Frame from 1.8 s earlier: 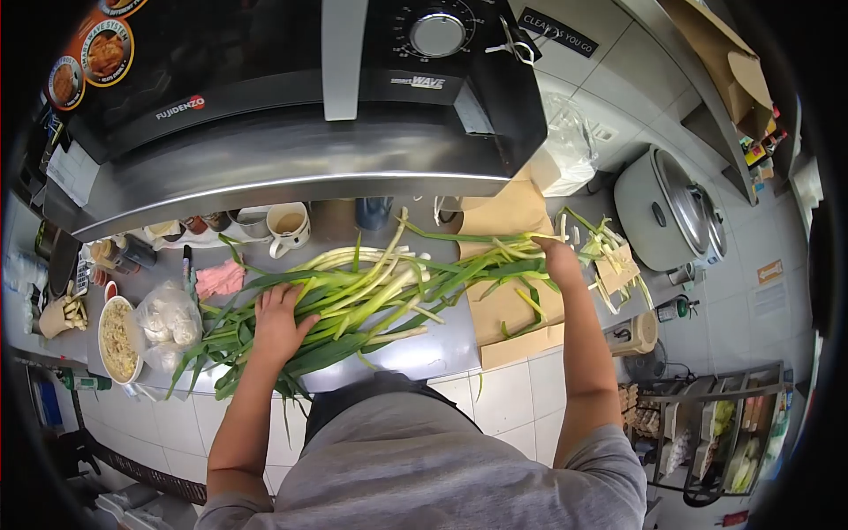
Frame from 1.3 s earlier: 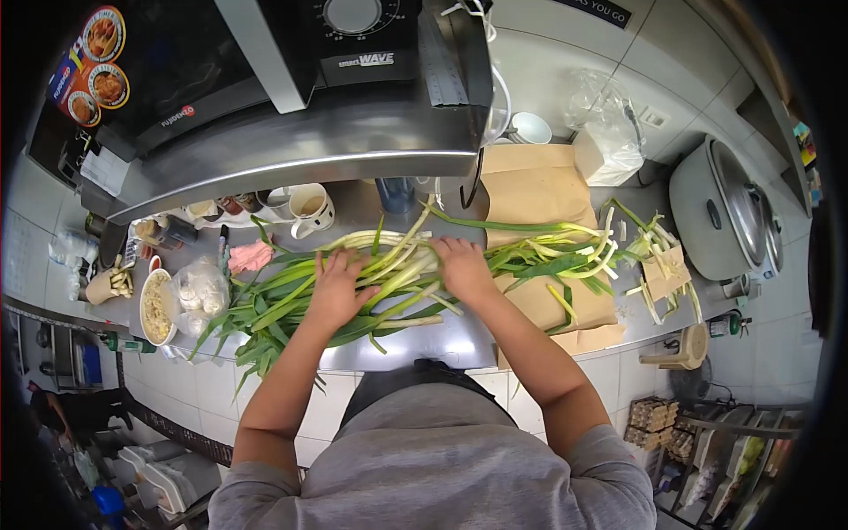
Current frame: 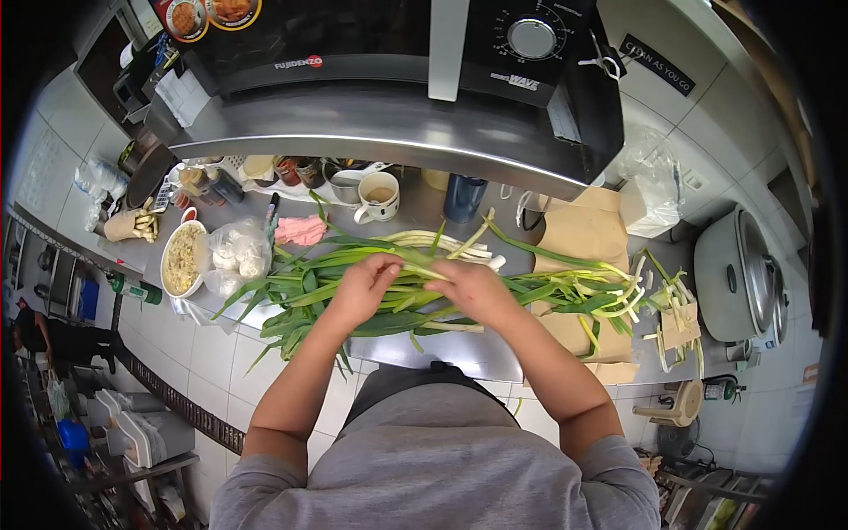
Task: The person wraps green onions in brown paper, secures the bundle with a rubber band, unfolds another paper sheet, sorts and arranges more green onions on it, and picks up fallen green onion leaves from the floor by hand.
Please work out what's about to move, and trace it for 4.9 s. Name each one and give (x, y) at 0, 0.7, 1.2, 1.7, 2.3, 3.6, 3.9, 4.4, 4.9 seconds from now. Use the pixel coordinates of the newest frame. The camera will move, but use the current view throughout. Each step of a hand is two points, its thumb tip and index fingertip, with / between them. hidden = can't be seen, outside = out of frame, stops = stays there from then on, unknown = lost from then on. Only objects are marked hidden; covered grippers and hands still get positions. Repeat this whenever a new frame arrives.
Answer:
green onion stalk: (398, 265) (430, 249) (526, 300) (614, 292) (593, 289) hidden hidden hidden hidden
green onion stalk: hidden hidden hidden hidden hidden (394, 240) (379, 241) (399, 259) (387, 256)
left hand: (395, 272)/(396, 265) (436, 258)/(433, 248) (532, 308)/(522, 314) (612, 290)/(602, 301) (592, 300)/(599, 281) (389, 286)/(393, 271) (385, 256)/(382, 222) (406, 268)/(400, 255) (399, 280)/(392, 265)
right hand: (434, 287)/(438, 269) (471, 256)/(470, 230) (622, 288)/(621, 284) (739, 340)/(735, 337) (629, 334)/(636, 324) (457, 249)/(456, 235) (459, 259)/(460, 244) (462, 281)/(460, 270) (466, 263)/(469, 263)

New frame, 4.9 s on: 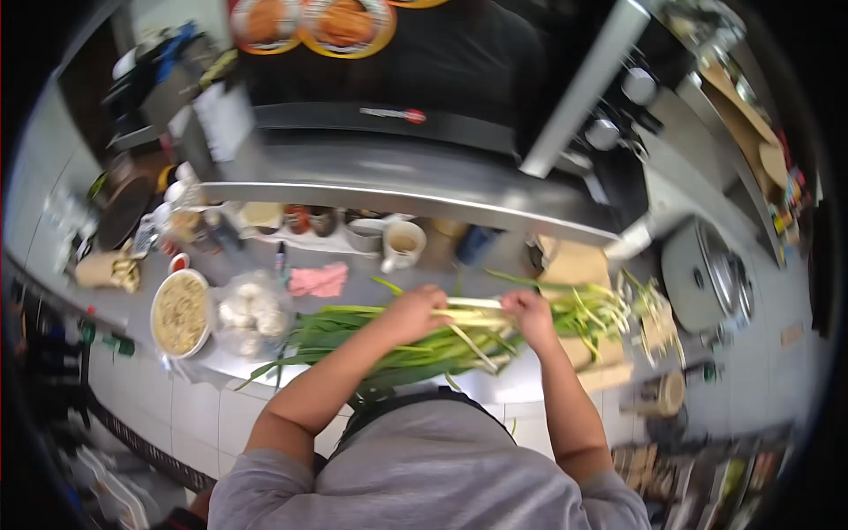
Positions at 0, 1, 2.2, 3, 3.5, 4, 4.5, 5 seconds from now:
green onion stalk: (431, 303) (450, 289) (633, 270) (603, 298) (602, 303) hidden hidden hidden
green onion stalk: hidden hidden hidden hidden hidden (467, 315) (449, 319) (480, 320)
left hand: (450, 324)/(440, 312) (450, 297)/(440, 288) (680, 287)/(684, 272) (608, 302)/(604, 292) (555, 303)/(553, 284) (461, 329)/(461, 303) (464, 314)/(466, 301) (482, 323)/(485, 313)
right hand: (504, 302)/(505, 302) (522, 310)/(526, 288) (680, 295)/(680, 289) (670, 329)/(671, 322) (632, 343)/(628, 330) (513, 334)/(513, 316) (477, 312)/(481, 299) (563, 325)/(566, 320)

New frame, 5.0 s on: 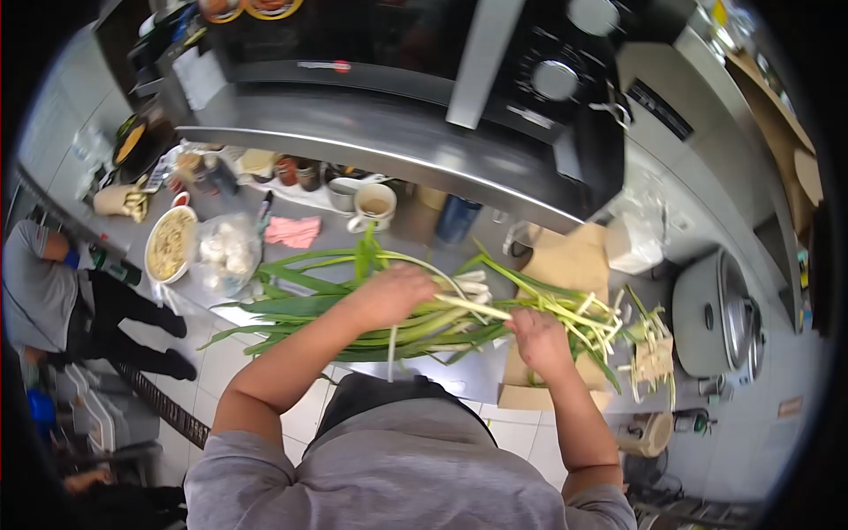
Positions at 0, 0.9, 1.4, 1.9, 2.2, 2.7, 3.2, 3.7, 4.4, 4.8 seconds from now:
green onion stalk: (417, 294) (440, 267) (587, 289) (652, 309) (578, 342) (585, 339) (564, 322) hidden hidden hidden
thick green onion stalk: hidden hidden hidden hidden hidden hidden (376, 294) (384, 292) (398, 290) (484, 303)
left hand: (420, 298)/(426, 288) (459, 278)/(455, 264) (510, 300)/(509, 275) (654, 320)/(655, 295) (570, 346)/(583, 310) (585, 339)/(582, 290) (396, 305)/(396, 287) (402, 301)/(396, 285) (423, 305)/(410, 292) (506, 327)/(497, 306)
right hand: (517, 324)/(523, 319) (516, 304)/(535, 282) (666, 311)/(668, 296) (608, 323)/(605, 319) (580, 393)/(587, 375) (606, 360)/(608, 348) (575, 352)/(580, 339) (421, 300)/(421, 284) (664, 304)/(658, 307) (570, 288)/(562, 286)

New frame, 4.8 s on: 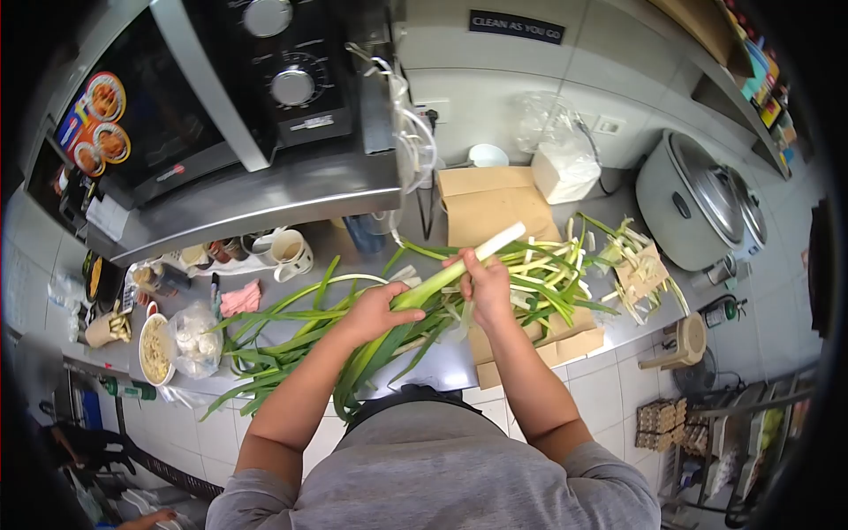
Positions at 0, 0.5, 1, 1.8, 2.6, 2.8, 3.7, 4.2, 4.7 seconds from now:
thick green onion stalk: (415, 297) (394, 283) (462, 112) (503, 266) (495, 270) stops
left hand: (420, 315)/(410, 297) (434, 290)/(415, 274) (587, 140)/(565, 116) (553, 275)/(554, 243) (397, 452)/(395, 446) (384, 458)/(381, 450) outside outside unknown
right hand: (470, 249)/(464, 251) (622, 245)/(639, 234) (606, 250)/(614, 235) (617, 286)/(627, 274) (440, 325)/(431, 310) (453, 302)/(449, 295) (452, 323)/(453, 312) (610, 237)/(611, 222) (485, 405)/(470, 396)

